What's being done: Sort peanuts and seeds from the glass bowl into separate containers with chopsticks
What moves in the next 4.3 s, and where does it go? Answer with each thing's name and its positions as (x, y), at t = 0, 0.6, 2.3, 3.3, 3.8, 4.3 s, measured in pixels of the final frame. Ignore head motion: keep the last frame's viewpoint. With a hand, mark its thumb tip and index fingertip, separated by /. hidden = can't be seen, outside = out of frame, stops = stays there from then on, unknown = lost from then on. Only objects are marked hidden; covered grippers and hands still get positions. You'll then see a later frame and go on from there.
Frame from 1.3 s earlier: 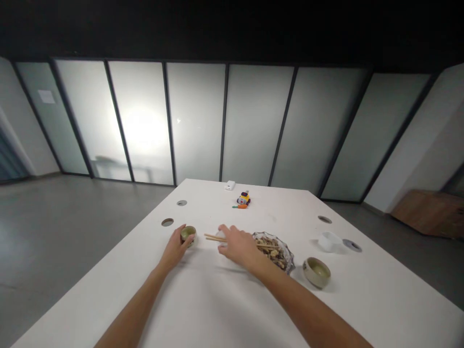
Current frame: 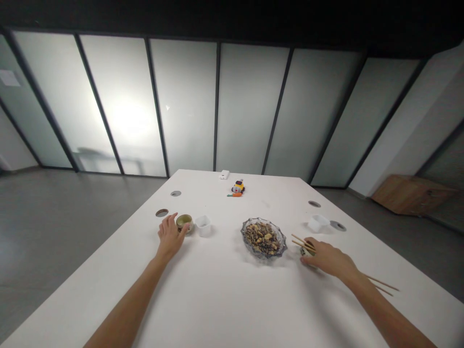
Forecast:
pair of wooden chopsticks: (325, 253) (208, 250) (300, 204) (265, 228) (280, 246) (256, 246)
glass bowl of peanuts and seeds: (263, 240) (263, 240) (263, 240) (263, 240) (258, 239) (233, 239)
green ceramic cup: (309, 253) (194, 251) (174, 243) stops
left hand: (185, 224)/(178, 215) (165, 218)/(165, 217) (157, 218)/(160, 222) stops
right hand: (305, 258)/(306, 249) (191, 265)/(198, 245) (286, 205)/(291, 194) (248, 227)/(247, 215) (267, 248)/(266, 232) (240, 254)/(243, 233)

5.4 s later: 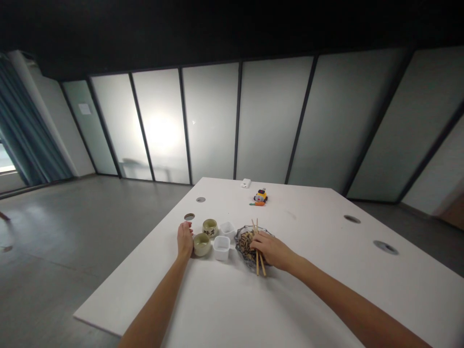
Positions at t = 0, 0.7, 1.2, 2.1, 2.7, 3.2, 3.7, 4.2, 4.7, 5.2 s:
pair of wooden chopsticks: (258, 246) (254, 244) (249, 236) stops
left hand: (185, 221)/(191, 225) (185, 221)/(191, 225) (196, 223)/(196, 223) (258, 300)/(261, 288) (252, 279)/(253, 268) (253, 276)/(253, 267) (256, 283)/(254, 268) (260, 295)/(256, 272) (261, 296)/(258, 274) (259, 296)/(260, 275)
right hand: (259, 249)/(251, 251) (263, 250)/(250, 248) (272, 248)/(262, 244) (287, 300)/(280, 279) (265, 285)/(262, 265) (262, 280)/(260, 261) (271, 291)/(265, 269) (273, 294)/(266, 272) (269, 296)/(263, 273) (264, 302)/(256, 277)

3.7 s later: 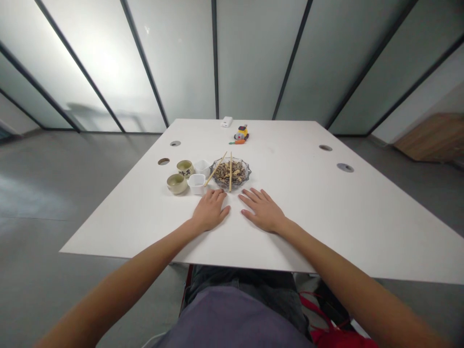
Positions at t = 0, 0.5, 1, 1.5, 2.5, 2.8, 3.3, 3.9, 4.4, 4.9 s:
left hand: (229, 207)/(228, 197) (232, 214)/(230, 199) (233, 215)/(232, 200) (231, 215)/(233, 201) (247, 216)/(250, 204) (248, 215)/(250, 207) (244, 216)/(248, 210) (245, 215)/(248, 210) (246, 215)/(249, 207) (211, 194)/(217, 192)
right hand: (242, 210)/(239, 196) (243, 212)/(239, 198) (240, 214)/(237, 199) (235, 218)/(230, 203) (245, 212)/(242, 217) (245, 215)/(246, 221) (246, 213)/(247, 219) (252, 215)/(252, 214) (252, 210)/(253, 210) (255, 200)/(249, 201)

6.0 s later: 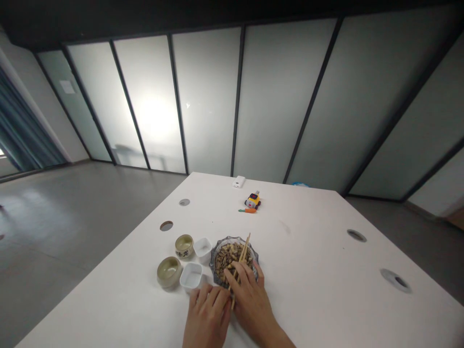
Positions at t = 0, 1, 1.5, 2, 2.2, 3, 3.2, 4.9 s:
pair of wooden chopsticks: (239, 268) (241, 267) (250, 279) (261, 299) (264, 299) (294, 324) (314, 346) hidden
green ceramic cup: (170, 273) (170, 273) (170, 273) (170, 273) (170, 273) (170, 273) (170, 273) (167, 301)
left hand: (224, 299)/(229, 301) (235, 314)/(239, 321) (235, 318)/(240, 327) (232, 321)/(240, 326) (232, 318)/(236, 328) (177, 320)/(179, 313) (160, 311)/(161, 304) (175, 307)/(159, 284)
right hand: (227, 288)/(224, 272) (231, 295)/(228, 290) (236, 296)/(228, 294) (234, 302)/(232, 305) (235, 299)/(234, 308) (256, 321)/(259, 339) (270, 337)/outside unknown

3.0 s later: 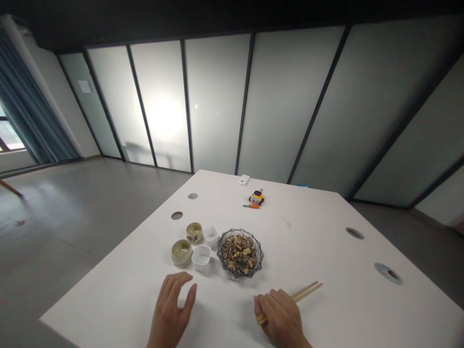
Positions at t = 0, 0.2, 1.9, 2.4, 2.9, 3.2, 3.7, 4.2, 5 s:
pair of wooden chopsticks: (291, 301) (308, 318) hidden (338, 342) (302, 273) (290, 269) (336, 289) (357, 250) (350, 294)
glass bowl of peanuts and seeds: (240, 254) (240, 254) (240, 254) (240, 254) (240, 254) (241, 254) (279, 264) (290, 273) (290, 273)
green ceramic cup: (182, 252) (182, 252) (182, 274) (273, 312) (264, 310) (263, 307) (244, 272) (245, 254) (245, 253)
left hand: (191, 286)/(193, 282) (177, 279)/(177, 274) (188, 279)/(174, 260) (272, 340)/(274, 292) (263, 334)/(266, 294) (264, 332)/(264, 289) (245, 283)/(240, 257) (246, 264)/(241, 241) (249, 271)/(248, 284)
right hand: (258, 296)/(260, 310) (270, 309)/(272, 324) unknown

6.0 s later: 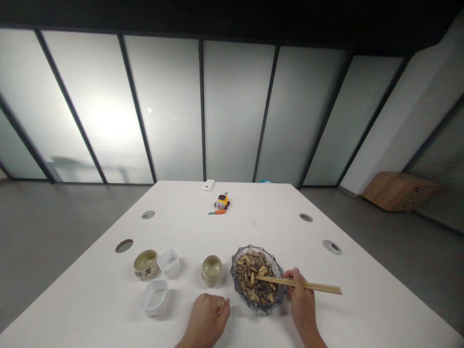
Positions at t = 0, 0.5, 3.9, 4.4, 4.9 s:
pair of wooden chopsticks: (299, 283) (299, 285) hidden (302, 270) (293, 271)

